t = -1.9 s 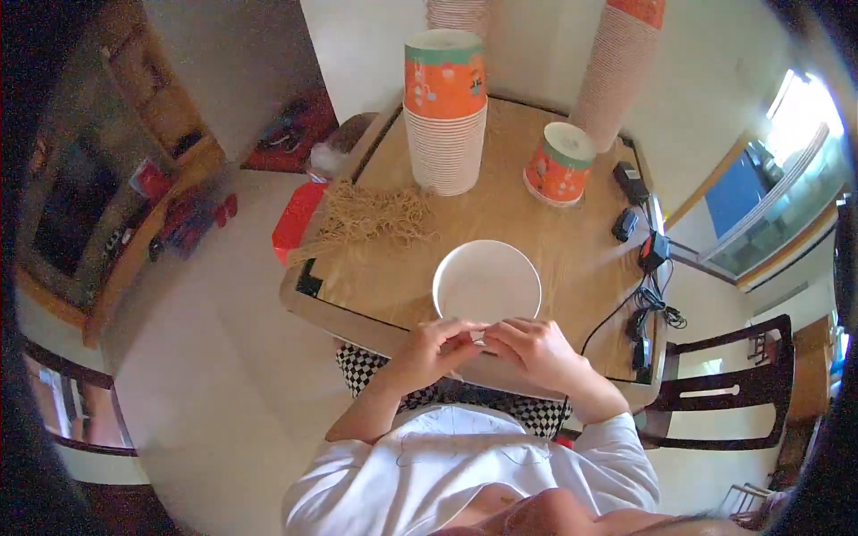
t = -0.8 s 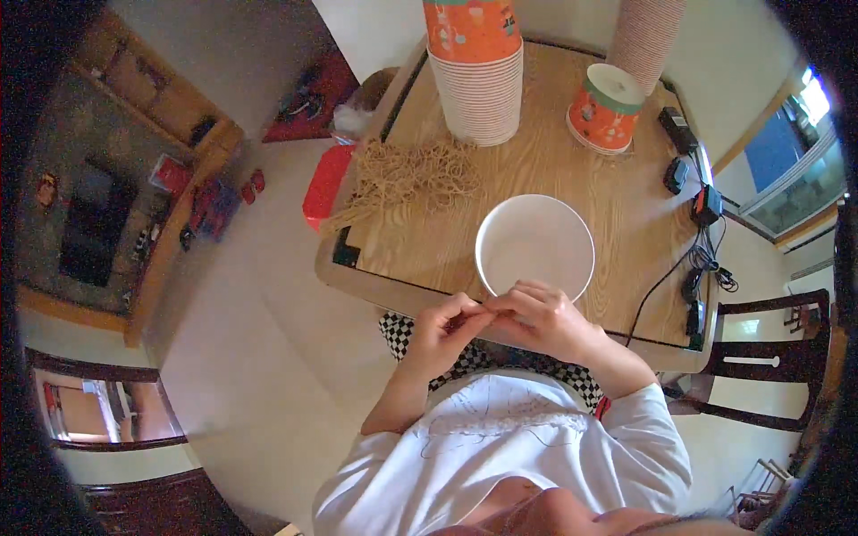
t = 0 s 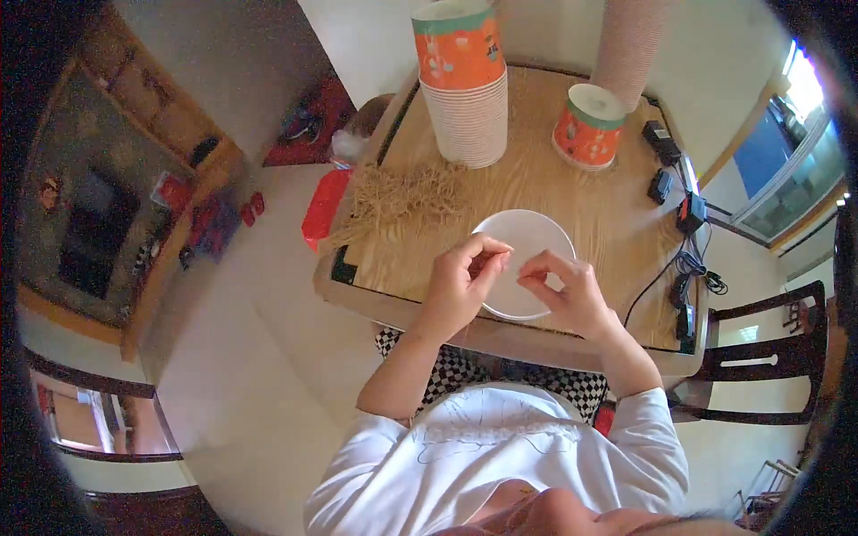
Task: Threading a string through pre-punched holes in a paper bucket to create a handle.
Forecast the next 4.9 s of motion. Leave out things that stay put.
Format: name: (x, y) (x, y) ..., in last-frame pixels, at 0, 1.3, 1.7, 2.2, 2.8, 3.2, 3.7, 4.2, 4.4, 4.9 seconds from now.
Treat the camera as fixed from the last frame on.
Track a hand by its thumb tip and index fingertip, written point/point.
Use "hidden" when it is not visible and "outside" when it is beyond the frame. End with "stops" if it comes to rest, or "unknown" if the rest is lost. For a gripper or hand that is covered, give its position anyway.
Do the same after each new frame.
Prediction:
open orange paper bucket with white inside: (521, 264) (502, 279) (503, 278) (502, 276) (506, 275) (504, 276) (503, 275) (484, 273) stops
piece of brown twine: (513, 264) (521, 234) (529, 245) (543, 239) (555, 239) (554, 237) (557, 233) (529, 237) stops
left hand: (506, 261)/(506, 254) (517, 234)/(513, 232) (521, 248)/(514, 244) (532, 237)/(529, 237) (542, 239)/(538, 238) (547, 236)/(546, 241) (552, 237)/(549, 235) (519, 246)/(516, 245) (514, 246)/(510, 246) (526, 236)/(527, 239)
right hand: (525, 287)/(527, 273) (522, 254)/(527, 238) (539, 253)/(540, 246) (549, 245)/(550, 237) (560, 242)/(567, 242) (557, 244)/(557, 235) (559, 237)/(560, 238) (540, 236)/(540, 235) (540, 236)/(536, 236) (537, 249)/(538, 230)

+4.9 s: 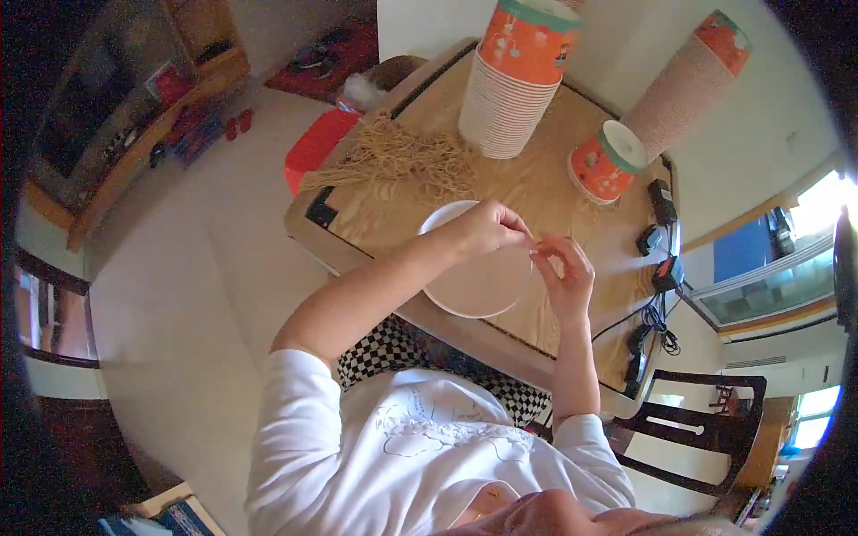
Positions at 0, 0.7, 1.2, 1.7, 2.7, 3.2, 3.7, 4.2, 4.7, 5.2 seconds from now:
left hand: (530, 239)/(528, 241) (535, 245)/(532, 247) (535, 250)/(531, 244) (514, 246)/(513, 242) (516, 240)/(513, 240) (535, 242)/(531, 248) (528, 248)/(526, 245) (513, 248)/(510, 245) (516, 242)/(513, 240) (540, 244)/(535, 250)

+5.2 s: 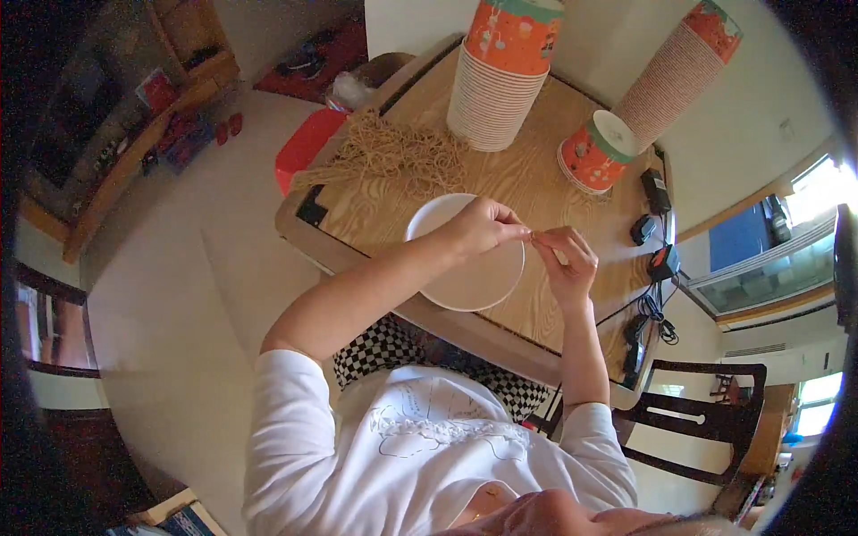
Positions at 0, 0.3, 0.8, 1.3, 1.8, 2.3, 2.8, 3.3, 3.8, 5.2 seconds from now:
piece of brown twine: (531, 234) (532, 235) (525, 232) (527, 238) (525, 236) (513, 234) (513, 229) (509, 222) (521, 231) (511, 228)
left hand: (529, 235)/(524, 241) (530, 234)/(525, 236) (524, 234)/(522, 238) (523, 239)/(520, 241) (521, 238)/(517, 237) (501, 236)/(497, 234) (507, 237)/(504, 234) (498, 226)/(495, 225) (520, 232)/(516, 239) (499, 232)/(496, 229)
right hand: (536, 243)/(540, 235) (537, 241)/(539, 240) (528, 247)/(537, 226) (531, 244)/(533, 237) (531, 243)/(531, 243) (525, 242)/(521, 231) (520, 242)/(517, 230) (519, 235)/(517, 223) (528, 238)/(530, 233) (522, 234)/(519, 226)

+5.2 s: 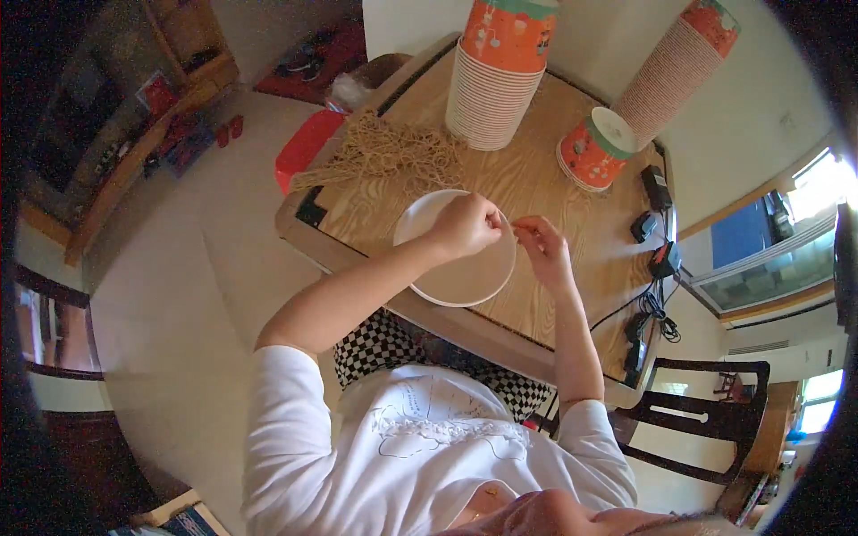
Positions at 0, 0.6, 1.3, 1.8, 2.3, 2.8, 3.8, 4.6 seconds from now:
open orange paper bucket with white inside: (454, 251) (453, 250) (454, 252) (460, 258) (477, 277) (483, 278) (488, 270) (488, 270)
short stack of orange paper buckets: (597, 149) (597, 149) (597, 149) (597, 149) (597, 149) (597, 149) (603, 144) (575, 114)
left hand: (497, 231)/(494, 228) (498, 229)/(494, 227) (499, 230)/(496, 232) (498, 217)/(494, 213) (504, 221)/(502, 231) (505, 226)/(505, 241) (520, 200)/(521, 198) (518, 204)/(515, 203)
right hand: (520, 233)/(517, 225) (514, 237)/(509, 228) (513, 236)/(507, 232) (513, 229)/(512, 223) (516, 219)/(513, 212) (586, 184)/(592, 178) (618, 150)/(620, 143) (613, 114)/(611, 89)

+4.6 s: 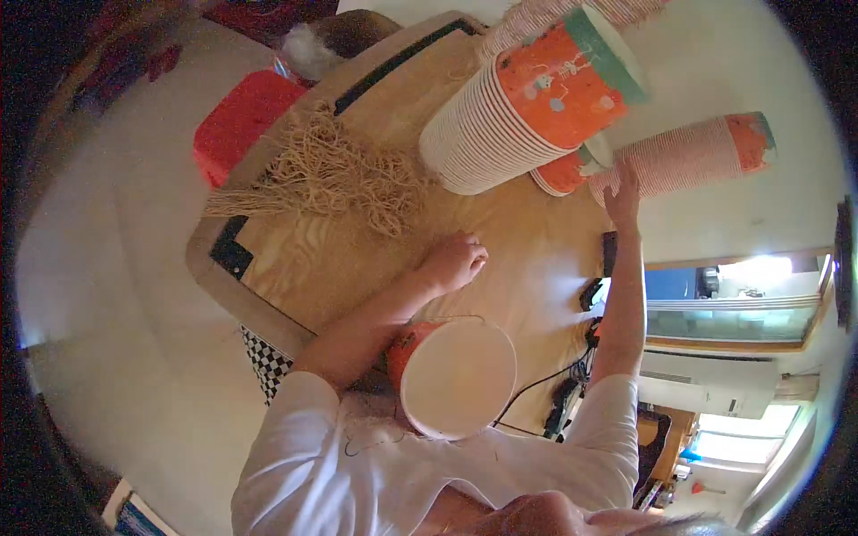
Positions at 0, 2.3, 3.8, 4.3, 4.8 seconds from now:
short stack of orange paper buckets: (568, 165) (557, 253) stops
left hand: (482, 262)/(479, 258) (519, 280)/(530, 273) (506, 254)/(501, 246) stops
right hand: (609, 181)/(620, 158) (574, 263)/(582, 262) (567, 274)/(573, 270) stops

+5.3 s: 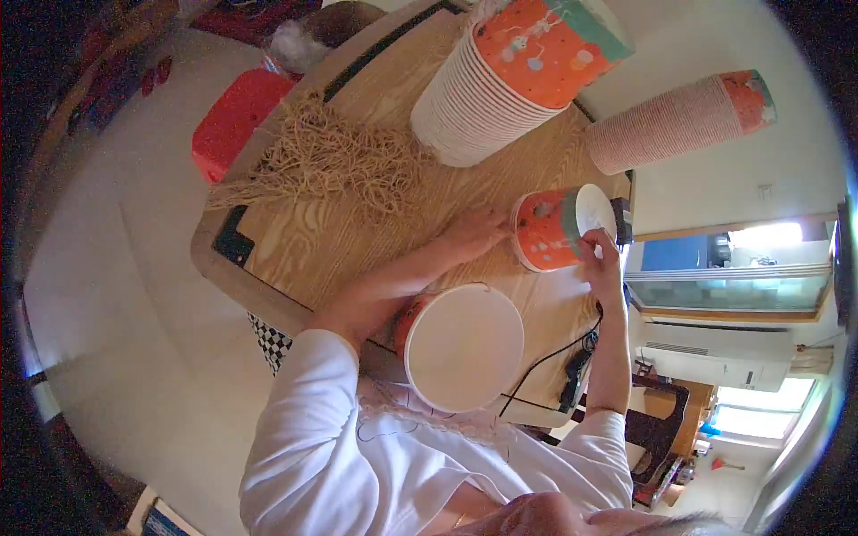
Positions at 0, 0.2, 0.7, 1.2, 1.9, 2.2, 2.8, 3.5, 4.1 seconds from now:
short stack of orange paper buckets: (563, 228) (564, 231) (565, 229) (565, 228) (564, 228) (563, 227) (575, 200) (587, 192) (587, 192)
left hand: (515, 234)/(510, 222) (523, 240)/(512, 222) (508, 241)/(519, 238) (522, 244)/(517, 228) (511, 233)/(513, 228) (519, 249)/(511, 237) (500, 225)/(494, 225) (392, 266)/(391, 259) (394, 268)/(393, 263)
right hand: (580, 245)/(585, 242) (587, 252)/(590, 251) (584, 245)/(588, 237) (586, 245)/(588, 235) (580, 243)/(584, 231) (571, 236)/(576, 226) (589, 211)/(592, 203) (561, 234)/(569, 216) (552, 233)/(566, 220)

